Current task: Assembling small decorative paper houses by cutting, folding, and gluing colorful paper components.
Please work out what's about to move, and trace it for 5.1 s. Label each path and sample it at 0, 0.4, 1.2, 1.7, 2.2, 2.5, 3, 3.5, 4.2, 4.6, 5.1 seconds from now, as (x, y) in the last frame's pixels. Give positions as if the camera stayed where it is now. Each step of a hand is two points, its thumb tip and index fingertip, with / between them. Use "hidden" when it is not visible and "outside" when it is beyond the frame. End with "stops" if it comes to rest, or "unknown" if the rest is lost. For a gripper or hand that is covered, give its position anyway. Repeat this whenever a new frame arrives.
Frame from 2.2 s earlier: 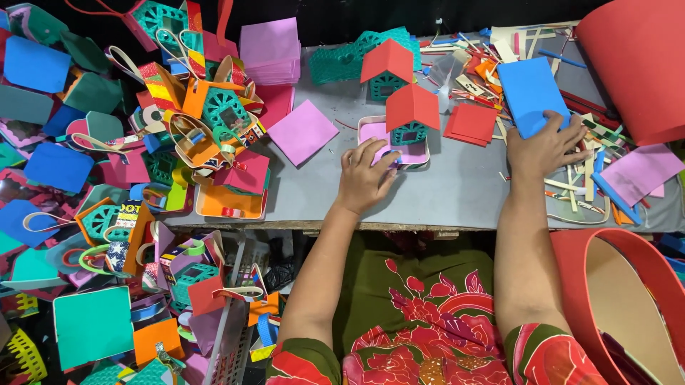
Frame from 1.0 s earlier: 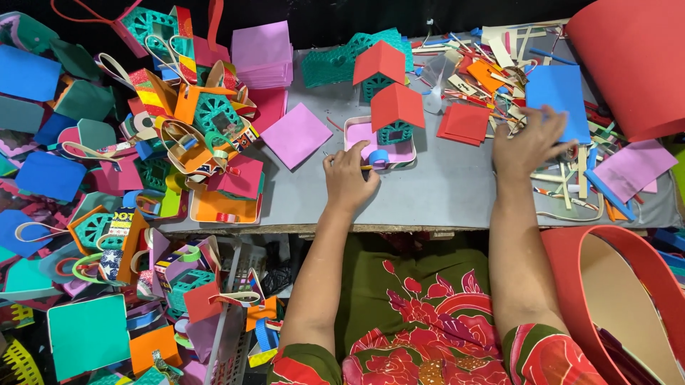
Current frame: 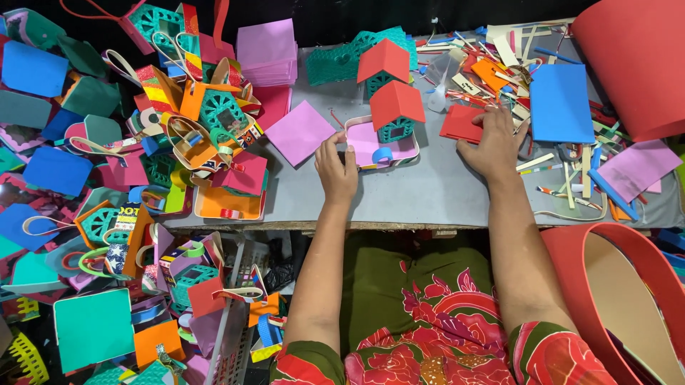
blue foam sheet stack: (561, 103) (561, 103) (564, 96) (553, 98) (556, 77) (566, 56) (555, 107) (574, 53) (552, 83) (546, 87) (547, 88)
red-roofed house on pink tray base: (389, 126) (389, 127) (389, 127) (389, 127) (389, 127) (389, 127) (387, 125) (380, 119) (379, 119) (381, 122) (400, 135)
left hand: (351, 149)/(346, 133) (350, 147)/(347, 135) (353, 150)/(346, 137) (354, 158)/(348, 138) (345, 150)/(337, 136) (335, 148)/(329, 140) (375, 172)/(369, 142) (370, 162)/(364, 141) (367, 164)/(361, 141) (367, 167)/(366, 146) (379, 175)/(380, 153)
right hand: (458, 142)/(475, 125) (456, 146)/(467, 128) (522, 127)/(552, 115) (512, 130)/(535, 116) (591, 116)/(587, 113) (547, 116)/(556, 103) (569, 116)/(550, 103) (570, 124)/(575, 103) (528, 119)/(536, 106) (526, 120)/(530, 108) (521, 120)/(519, 112)

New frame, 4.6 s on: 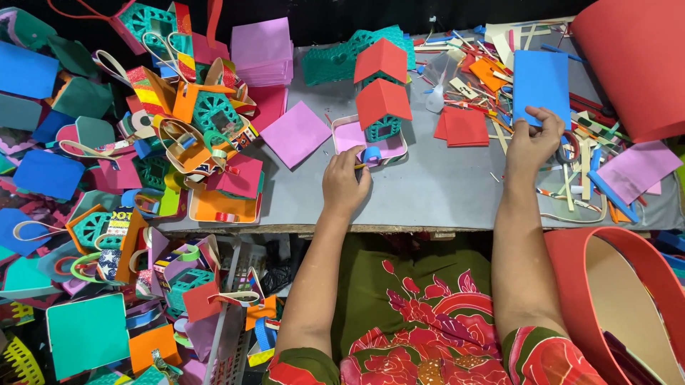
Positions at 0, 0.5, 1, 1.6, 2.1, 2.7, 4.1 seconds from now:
red-roofed house on pink tray base: (377, 124) (396, 137) (389, 130) (389, 130) (387, 130) stops
left hand: (363, 170)/(361, 148) (375, 177)/(376, 155) (370, 172)/(369, 148) (372, 173)/(374, 151) (342, 156)/(342, 142) (344, 153)/(342, 143) (344, 161)/(341, 146)
right hand: (523, 121)/(527, 110) (517, 122)/(516, 113) (490, 130)/(486, 124) (478, 136)/(471, 133) (423, 165)/(424, 153) (411, 166)/(416, 153) (500, 66)/(508, 50)

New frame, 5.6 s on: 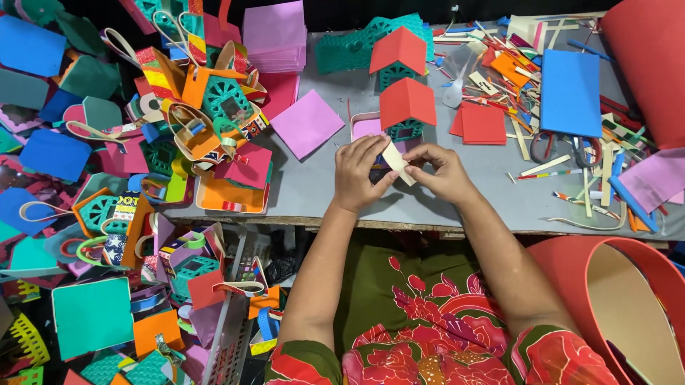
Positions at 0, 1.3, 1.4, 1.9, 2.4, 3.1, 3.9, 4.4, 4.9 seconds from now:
wide cream paper strip: (397, 163) (526, 74) (513, 72) (513, 72) (513, 72) hidden hidden hidden hidden
single red square piece: hidden hidden hidden hidden hidden (487, 57) (489, 60) (491, 56) (520, 19)
left hand: (403, 173)/(392, 138) (363, 145)/(357, 133) (361, 146)/(355, 132) (401, 183)/(382, 148) (374, 165)/(371, 153) stops
right hand: (406, 171)/(405, 158) (531, 108)/(534, 102) (543, 105)/(553, 91) (544, 119)/(578, 107) (520, 105)/(547, 74) (479, 67)/(492, 62) (480, 69)/(502, 70) (477, 61)/(509, 65) (545, 29)/(540, 36)

